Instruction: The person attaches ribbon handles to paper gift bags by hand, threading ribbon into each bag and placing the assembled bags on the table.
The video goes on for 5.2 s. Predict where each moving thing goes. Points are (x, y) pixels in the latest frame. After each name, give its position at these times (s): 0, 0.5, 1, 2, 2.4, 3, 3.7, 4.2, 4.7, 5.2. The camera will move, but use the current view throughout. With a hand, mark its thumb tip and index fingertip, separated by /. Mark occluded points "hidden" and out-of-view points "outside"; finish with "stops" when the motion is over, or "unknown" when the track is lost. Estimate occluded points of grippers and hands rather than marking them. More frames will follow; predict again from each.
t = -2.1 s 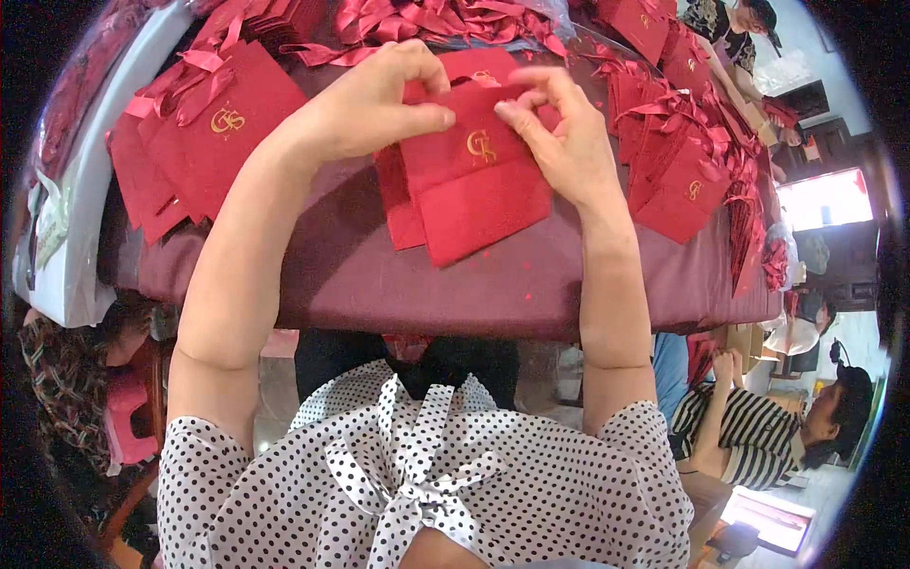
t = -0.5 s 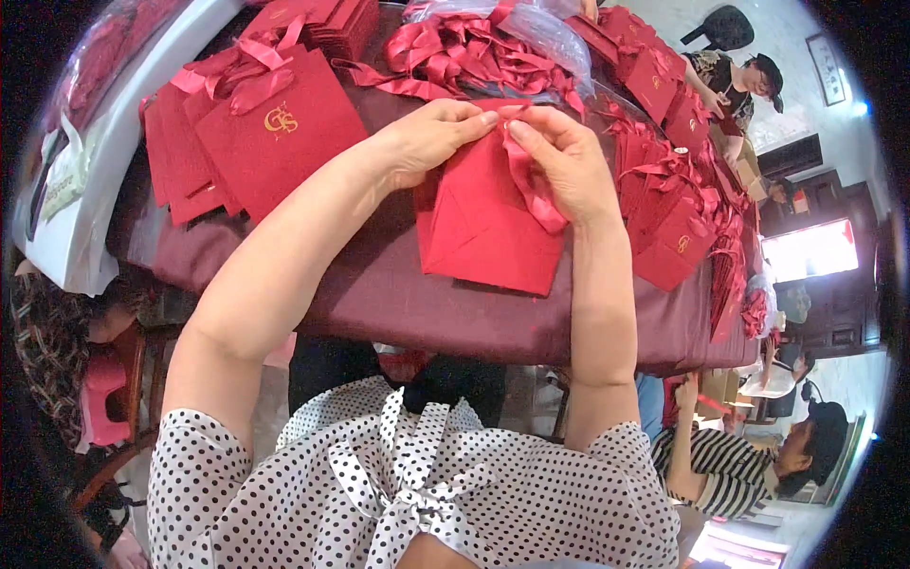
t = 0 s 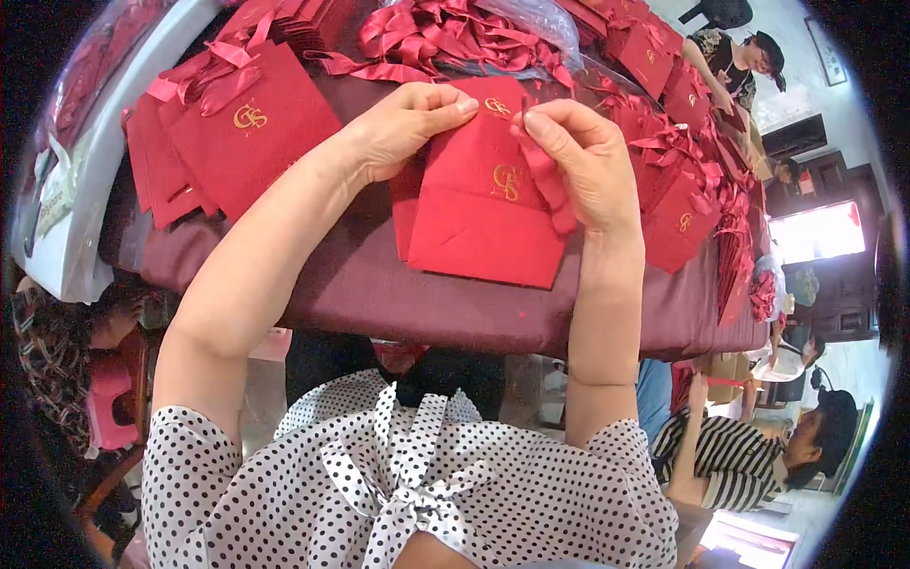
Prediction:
red paper gift bag with gold logo: (491, 202) (470, 190) (474, 188) (476, 190) (470, 206) (478, 207) (532, 178) (544, 226) (461, 219) (466, 219)
red satin ribbon: (547, 178) (524, 189) (525, 150) (508, 105) (485, 106) (458, 119) (505, 90) (453, 97) (419, 103) (388, 113)
left hand: (479, 106)/(483, 120) (477, 95)/(472, 106) (482, 98)/(474, 111) (492, 99)/(480, 102) (455, 151)/(443, 148) (414, 84)/(401, 83) (420, 26)/(435, 43) outside (469, 170)/(471, 135) (478, 153)/(463, 139)
right hand: (530, 119)/(518, 116) (500, 133)/(500, 126) (495, 137)/(495, 135) (494, 132)/(504, 111) (475, 166)/(481, 146) (492, 179)/(514, 164) (511, 226)/(576, 168) (661, 165)/(700, 151) (533, 104)/(537, 101) (520, 66)/(513, 59)

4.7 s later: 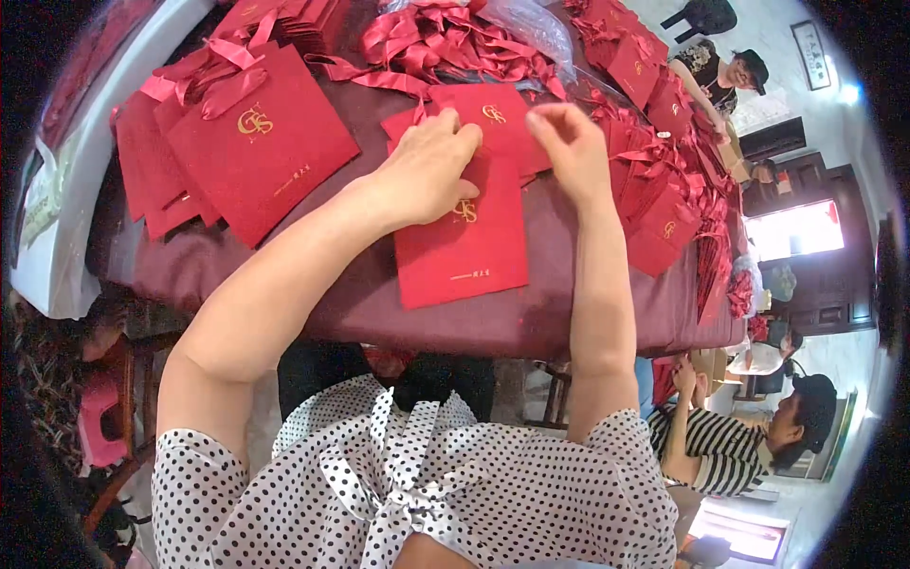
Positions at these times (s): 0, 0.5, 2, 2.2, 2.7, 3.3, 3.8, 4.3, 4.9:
red paper gift bag with gold logo: (461, 230) (466, 231) (457, 221) (461, 217) (454, 220) (451, 233) (462, 213) (468, 198) (468, 191)
red satin ribbon: (421, 114) (390, 123) hidden hidden hidden hidden hidden (478, 110) (472, 105)
red satin ribbon: hidden hidden (487, 152) (489, 149) (484, 150) (487, 152) (477, 104) (525, 150) (601, 138)
left hand: (468, 182)/(472, 147) (478, 166)/(463, 152) (472, 152)/(467, 146) (472, 146)/(470, 140) (472, 144)/(472, 146) (468, 161)/(477, 152) (424, 82)/(437, 53) (464, 141)/(451, 130) (460, 126)/(439, 123)
right hand: (530, 118)/(533, 114) (515, 77)/(508, 69) (496, 155)/(503, 152) (498, 154)/(503, 151) (493, 157)/(500, 154) (491, 163)/(501, 150) (518, 142)/(520, 143) (516, 161)/(527, 124) (721, 162)/(707, 138)

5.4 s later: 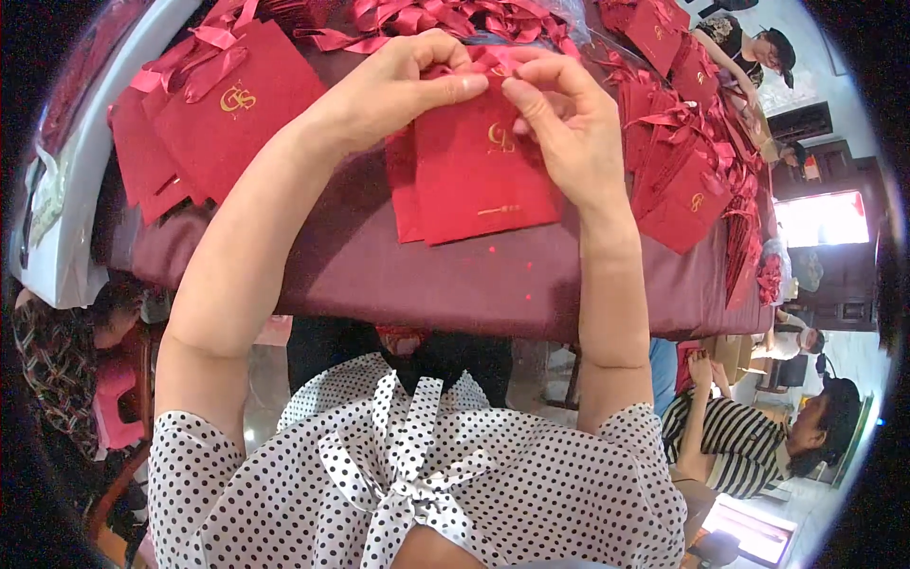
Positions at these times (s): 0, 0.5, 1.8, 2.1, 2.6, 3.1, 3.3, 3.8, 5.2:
red paper gift bag with gold logo: (483, 159) (498, 167) (485, 176) (486, 184) (448, 185) (454, 191) (441, 195) (521, 197) (523, 207)
red satin ribbon: hidden hidden hidden hidden hidden hidden hidden (470, 94) (443, 117)
red satin ribbon: (500, 63) (501, 68) (486, 78) (496, 82) (481, 70) (495, 70) (470, 73) (501, 80) (503, 88)
left hand: (481, 87)/(458, 84) (469, 76)/(489, 88) (473, 86)/(469, 100) (478, 95)/(461, 104) (462, 85)/(454, 79) (460, 93)/(447, 98) (438, 125)/(421, 123) (448, 19)/(453, 16) (433, 4)/outside
right hand: (506, 88)/(512, 81) (513, 87)/(518, 86) (489, 114)/(492, 109) (485, 121)/(493, 116) (477, 111)/(484, 109) (472, 121)/(492, 110) (455, 141)/(474, 125) (535, 149)/(552, 134) (539, 176)/(566, 156)

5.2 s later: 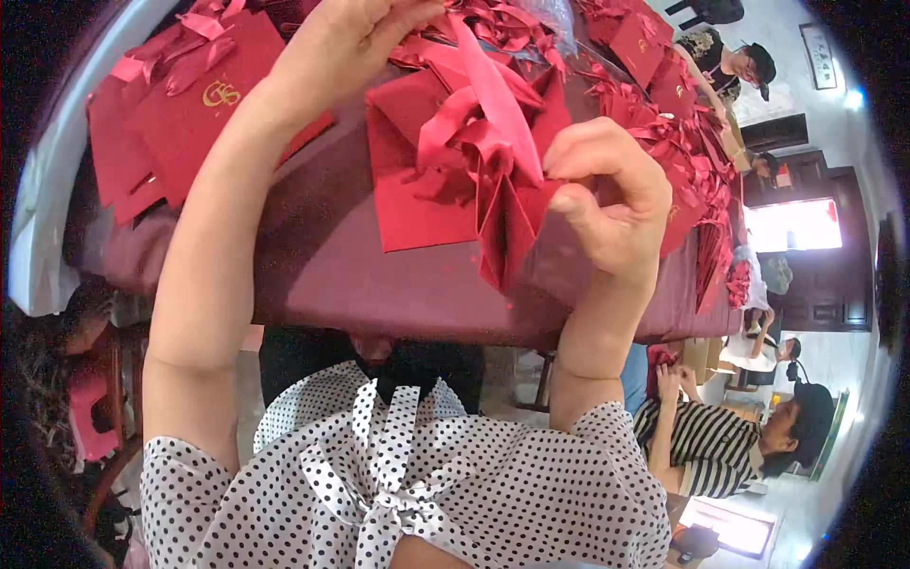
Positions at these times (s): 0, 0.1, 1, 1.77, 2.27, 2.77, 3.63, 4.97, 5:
red paper gift bag with gold logo: (512, 220) (516, 206) (243, 103) stops
red satin ribbon: (444, 128) (457, 115) hidden hidden hidden hidden hidden hidden hidden
red satin ribbon: (498, 100) (506, 84) hidden (219, 61) stops
red paper gift bag with gold logo: hidden hidden (482, 115) (460, 138) (463, 177) (467, 175) (445, 178) stops
red paper gift bag with gold logo: (405, 111) (405, 111) (405, 111) (440, 162) (525, 225) stops
red satin ribbon: hidden hidden hidden hidden hidden (595, 60) (505, 118) (475, 102) (476, 102)
left hand: (440, 10)/(438, 2) outside (308, 131)/(306, 54) (460, 111)/(408, 68) (445, 145)/(430, 100) (448, 130)/(440, 87) (446, 123)/(455, 101) (461, 97)/(449, 101) (461, 98)/(448, 102)
right hand: (536, 194)/(563, 175) (551, 171)/(581, 161) (493, 133)/(519, 85) (479, 149)/(524, 86) (504, 80)/(512, 74) (622, 58)/(625, 53) (502, 109)/(497, 105) (492, 111)/(495, 104) (491, 111)/(494, 104)

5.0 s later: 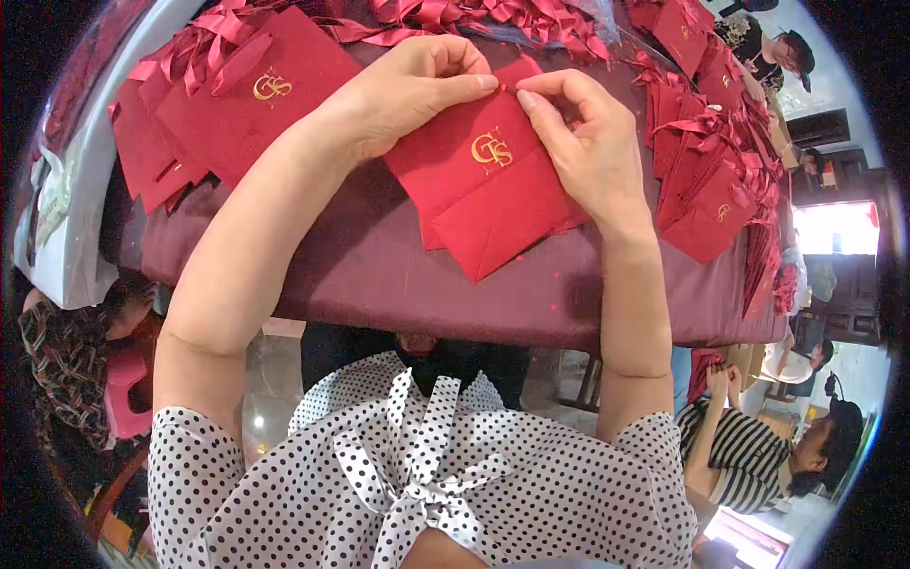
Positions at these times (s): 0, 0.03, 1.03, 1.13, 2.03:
red paper gift bag with gold logo: (491, 174) (491, 174) (481, 205) (475, 206) (491, 172)
red satin ribbon: (512, 90) (512, 90) (563, 70) (562, 67) (454, 39)
left hand: (497, 85)/(484, 90) (497, 86)/(484, 91) (468, 115)/(471, 101) (463, 109)/(462, 95) outside
right hand: (530, 99)/(533, 92) (529, 99)/(532, 92) (512, 112)/(522, 101) (505, 117)/(518, 100) (533, 108)/(558, 88)

